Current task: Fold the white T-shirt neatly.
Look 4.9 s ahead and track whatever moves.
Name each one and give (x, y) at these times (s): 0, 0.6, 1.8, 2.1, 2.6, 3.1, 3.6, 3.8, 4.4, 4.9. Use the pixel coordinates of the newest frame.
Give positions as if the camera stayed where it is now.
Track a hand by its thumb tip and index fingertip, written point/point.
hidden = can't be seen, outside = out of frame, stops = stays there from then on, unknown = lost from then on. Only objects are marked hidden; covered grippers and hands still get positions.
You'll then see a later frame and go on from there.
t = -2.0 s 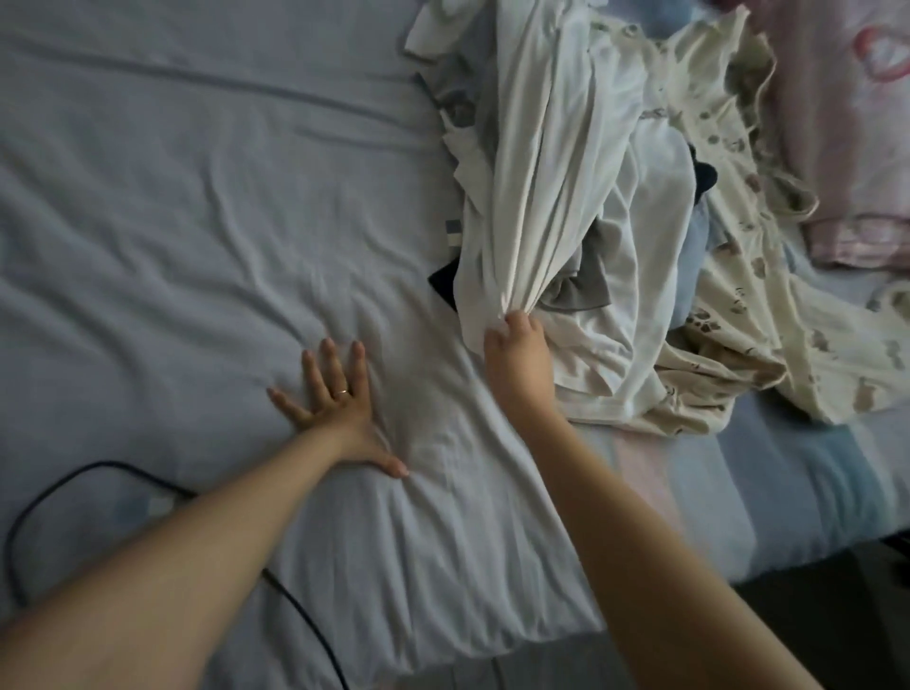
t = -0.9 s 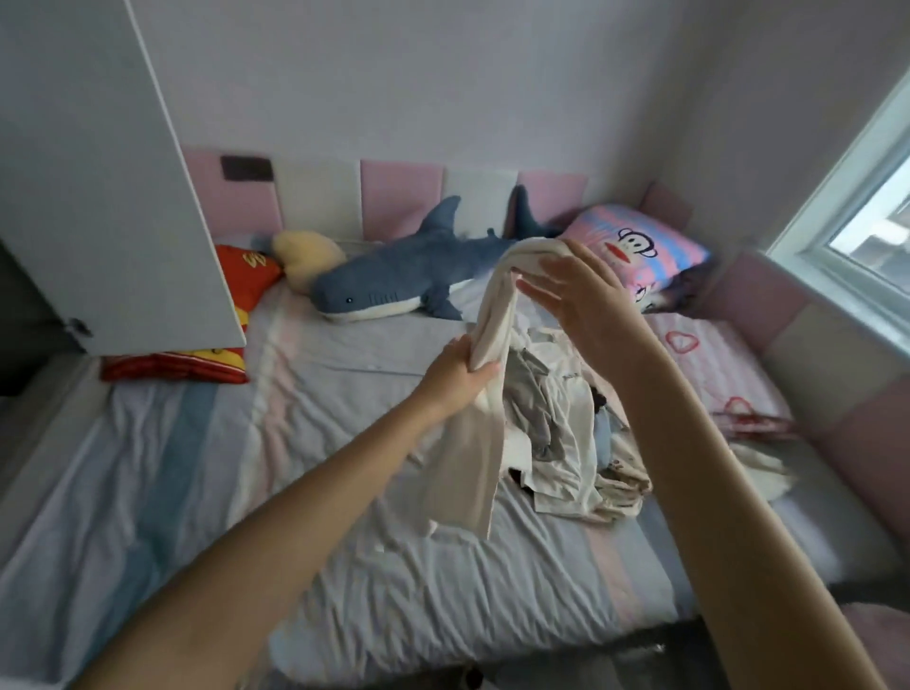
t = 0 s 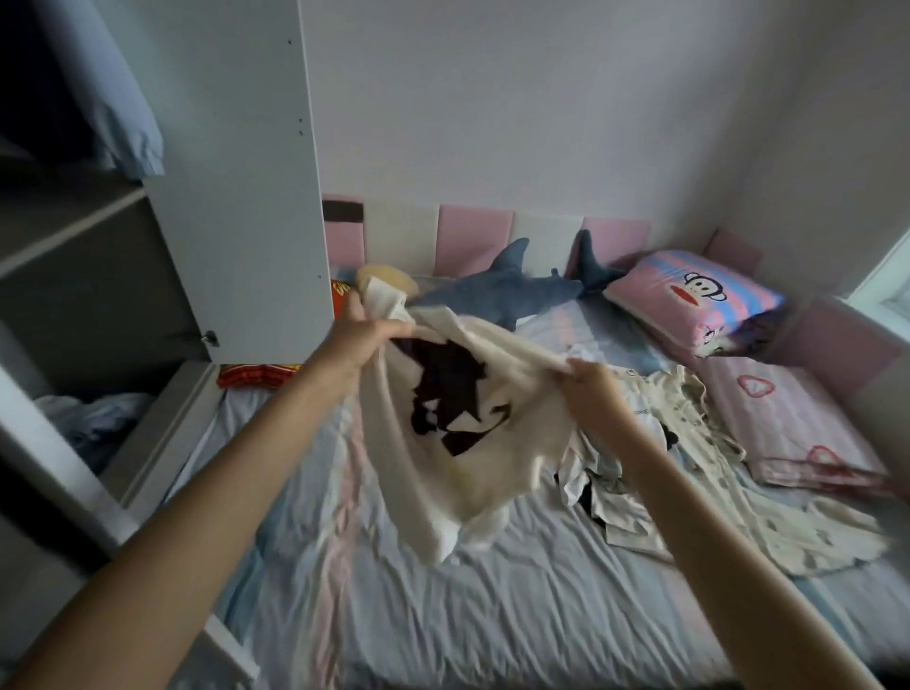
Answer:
white T-shirt with black R and star logo: (458, 420) (488, 391) (501, 490) (480, 467) (481, 498) (482, 505) (500, 495) (495, 502) (505, 537) (510, 532)
left hand: (419, 324)/(389, 300) (446, 273)/(445, 243) (458, 427)/(466, 415) (467, 403)/(484, 391) (445, 416)/(467, 400) (438, 426)/(455, 408) (402, 436)/(404, 414) (387, 452)/(376, 469) (437, 515)/(416, 491) (367, 483)/(366, 482)
right hand: (561, 373)/(555, 390) (578, 298)/(631, 275) (547, 382)/(542, 380) (518, 418)/(517, 359) (481, 436)/(488, 429) (535, 437)/(505, 411) (550, 397)/(563, 378) (571, 396)/(562, 369) (607, 396)/(595, 387) (632, 393)/(627, 385)

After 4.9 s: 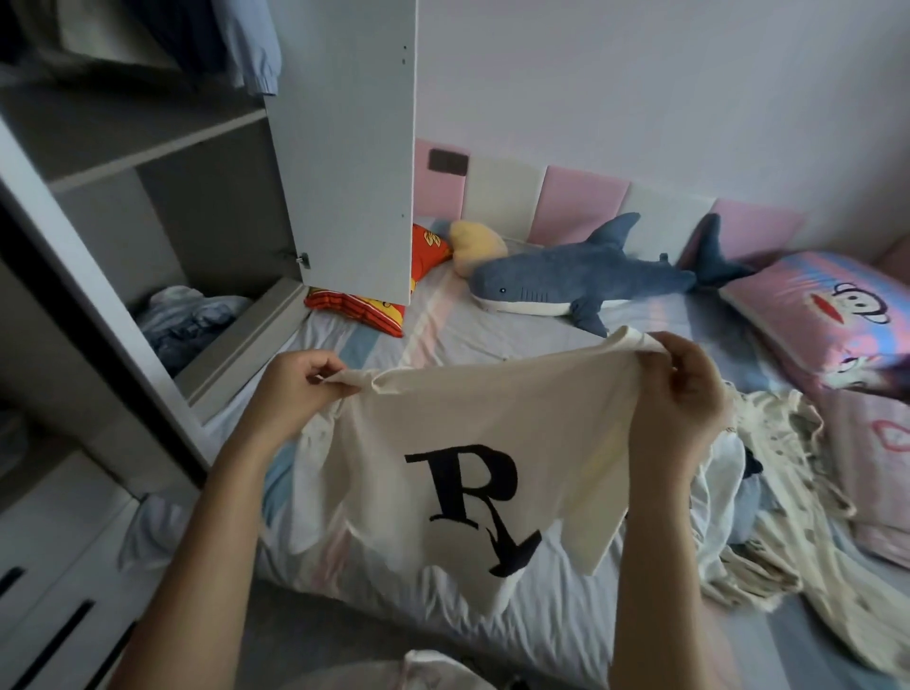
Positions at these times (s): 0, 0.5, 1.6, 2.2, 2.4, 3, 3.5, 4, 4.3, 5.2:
white T-shirt with black R and star logo: (476, 469) (500, 440) (489, 452) (502, 468) (491, 452) (519, 443) (534, 306) (529, 277) (484, 374) (465, 464)
left hand: (359, 389)/(356, 386) (338, 299)/(348, 304) (382, 327)/(367, 315) (378, 329)/(357, 327) (406, 311)/(387, 314) (456, 334)/(433, 324) (459, 156)/(472, 154) (427, 250)/(436, 244) (390, 408)/(398, 407) (409, 531)/(411, 514)
right hand: (657, 358)/(647, 342) (729, 379)/(719, 366) (700, 372)/(690, 364) (619, 400)/(634, 406) (680, 405)/(679, 393) (659, 436)/(673, 439) (701, 230)/(705, 234) (648, 302)/(636, 302) (585, 447)/(577, 445) (532, 537)/(533, 528)

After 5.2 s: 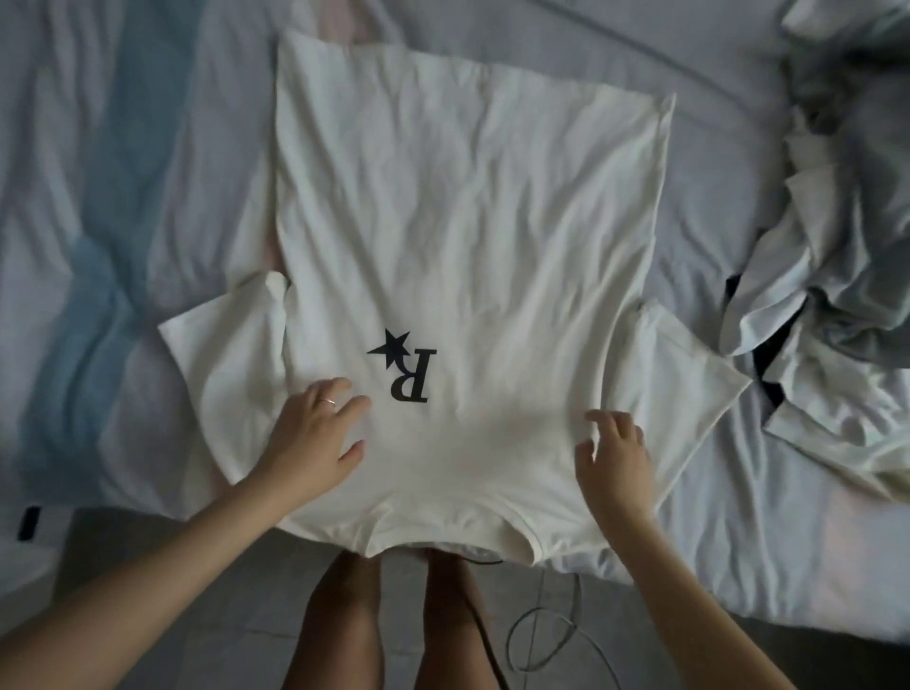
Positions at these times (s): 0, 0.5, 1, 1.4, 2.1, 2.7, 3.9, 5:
white T-shirt with black R and star logo: (462, 299) (461, 277) (457, 250) (455, 265) (458, 255) (475, 251) (467, 200) (465, 282)
left hand: (359, 447)/(360, 410) (435, 160)/(425, 93) (455, 143)/(469, 93) (460, 157)/(474, 105) (460, 153)/(474, 103) (467, 143)/(469, 102) (286, 40)/(284, 22) (382, 277)/(368, 234)
right hand: (591, 444)/(592, 419) (519, 174)/(540, 126) (525, 171)/(517, 131) (668, 100)/(665, 132) (550, 193)/(555, 152) (489, 94)/(493, 60) (490, 95)/(496, 53) (629, 244)/(651, 215)

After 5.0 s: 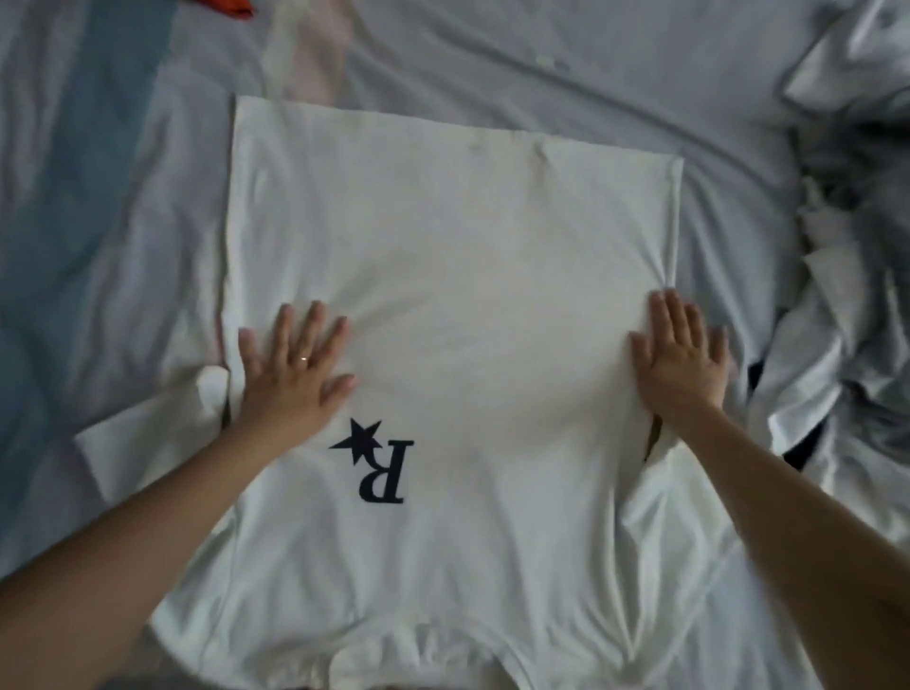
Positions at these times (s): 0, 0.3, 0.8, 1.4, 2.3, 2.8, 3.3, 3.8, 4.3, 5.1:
white T-shirt with black R and star logo: (448, 377) (452, 387) (478, 406) (502, 428) (474, 412) (431, 398) (422, 388) (428, 394) (429, 396) (443, 409)
left hand: (350, 372)/(336, 321) (441, 497)/(440, 427) (593, 686)/(585, 667) (623, 597)/(644, 596) (458, 498)/(543, 534) (479, 588)/(469, 584) (455, 572)/(431, 539) (420, 530)/(403, 527) (579, 631)/(554, 619) (607, 669)/(591, 650)
right hand: (637, 335)/(659, 298) (568, 493)/(568, 438) (731, 545)/(758, 552) (734, 548)/(757, 554) (581, 658)/(598, 530) (576, 468)/(569, 454) (508, 448)/(541, 449) (515, 429)/(512, 418) (610, 472)/(610, 459) (641, 505)/(640, 482)

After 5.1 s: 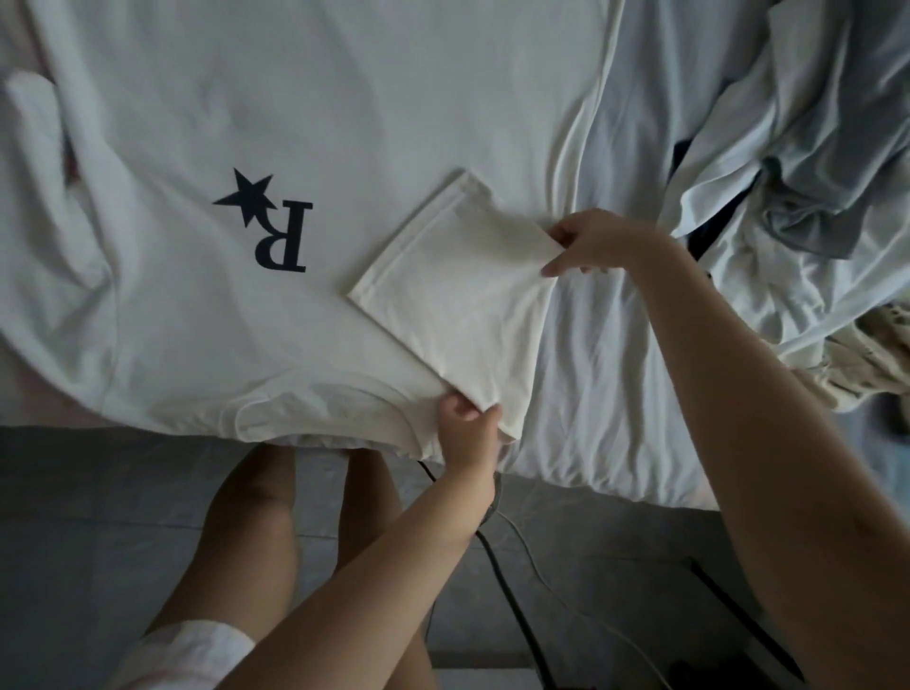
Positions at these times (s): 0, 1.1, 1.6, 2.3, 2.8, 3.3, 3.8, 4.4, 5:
white T-shirt with black R and star logo: (327, 135) (324, 138) (348, 132) (338, 124) (348, 140) (285, 124) (233, 125) (306, 113) (352, 84)
left hand: (495, 410)/(483, 398) (449, 290)/(472, 238) (455, 235)/(486, 185) (327, 290)/(355, 240) outside outside outside (141, 267)/(155, 220) (188, 167)/(193, 148)
right hand: (544, 275)/(549, 258) (480, 276)/(509, 231) (483, 256)/(515, 212) (465, 363)/(500, 319) (195, 281)/(157, 199) (115, 334)/(107, 249) (97, 231)/(113, 241) (327, 289)/(338, 272) (320, 257)/(330, 247)

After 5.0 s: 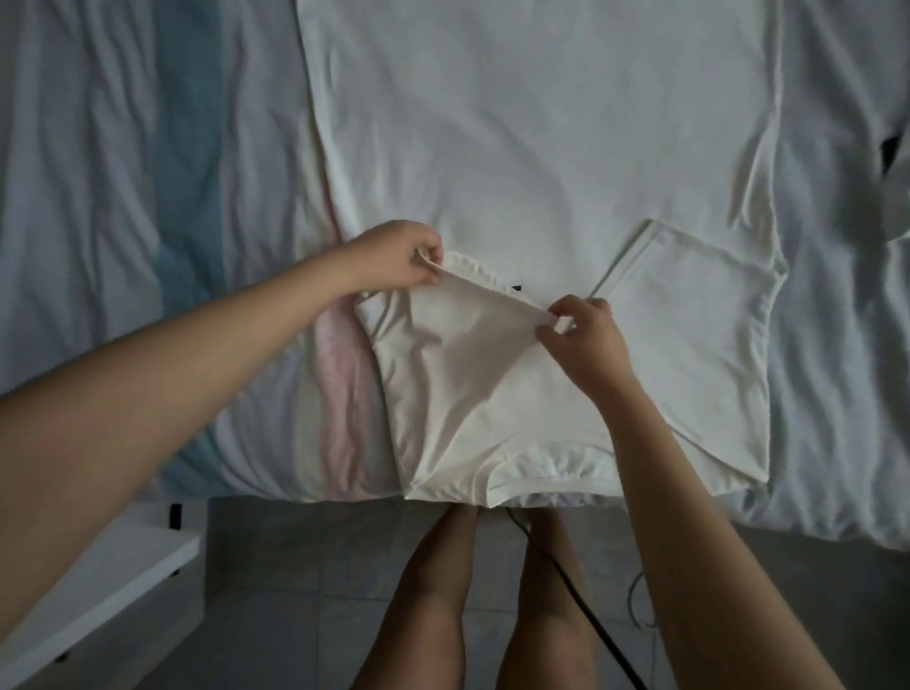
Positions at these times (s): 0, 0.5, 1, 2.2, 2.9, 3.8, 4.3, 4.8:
white T-shirt with black R and star logo: (555, 185) (558, 193) (569, 189) (543, 214) (530, 210) (558, 217) (562, 215) (558, 352)
left hand: (435, 279)/(436, 264) (445, 274)/(452, 262) (467, 257)/(470, 231) (414, 350)/(377, 343) (421, 460)/(409, 425) (425, 476)/(449, 467) (421, 442)/(448, 439) (378, 563)/(381, 568)
right hand: (541, 327)/(545, 317) (551, 335)/(557, 333) (574, 328)/(581, 319) (441, 244)/(459, 239) (513, 419)/(496, 373) (734, 483)/(701, 410) (739, 457)/(686, 429) (773, 570)/(725, 566)

